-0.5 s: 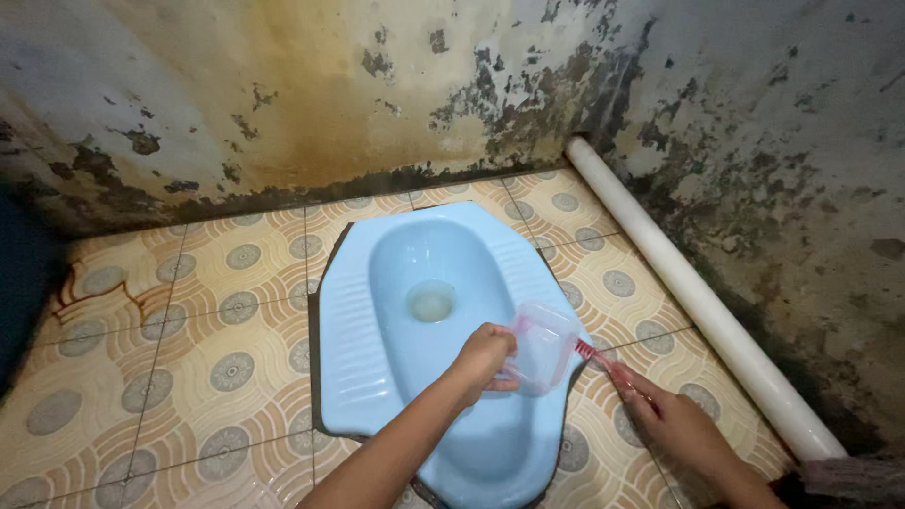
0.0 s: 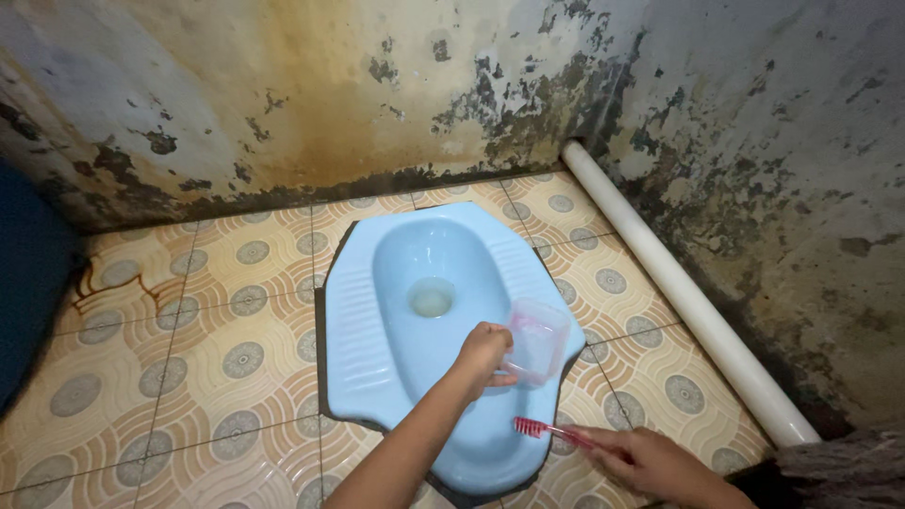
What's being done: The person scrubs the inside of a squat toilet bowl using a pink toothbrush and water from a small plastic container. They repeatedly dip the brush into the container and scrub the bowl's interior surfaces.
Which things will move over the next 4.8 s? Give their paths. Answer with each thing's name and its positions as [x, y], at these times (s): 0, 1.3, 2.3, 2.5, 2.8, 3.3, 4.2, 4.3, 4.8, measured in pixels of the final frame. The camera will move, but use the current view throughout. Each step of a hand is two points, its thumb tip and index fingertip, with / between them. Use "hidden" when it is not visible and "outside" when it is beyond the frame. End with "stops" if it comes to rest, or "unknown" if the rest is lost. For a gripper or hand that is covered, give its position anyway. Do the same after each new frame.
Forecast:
clear pinkish plastic container: [536, 341] [461, 306] [392, 286] [399, 285] [416, 286] [405, 282] [349, 273] stops
pink toothbrush: [556, 433] [505, 439] [502, 405] [504, 431] [505, 422] [474, 291] [422, 352] [458, 330] [397, 335]
left hand: [510, 340]/[508, 335] [437, 305]/[436, 300] [369, 287]/[370, 282] [373, 285]/[375, 281] [392, 287]/[394, 283] [381, 281]/[375, 274] [327, 273]/[319, 266] [328, 274]/[321, 267] [332, 277]/[326, 270]
right hand: [589, 436]/[571, 413] [538, 420]/[516, 420] [541, 449]/[513, 428] [537, 454]/[524, 449] [538, 448]/[538, 449] [490, 304]/[512, 314] [450, 372]/[450, 362] [459, 353]/[467, 336] [462, 305]/[474, 297]

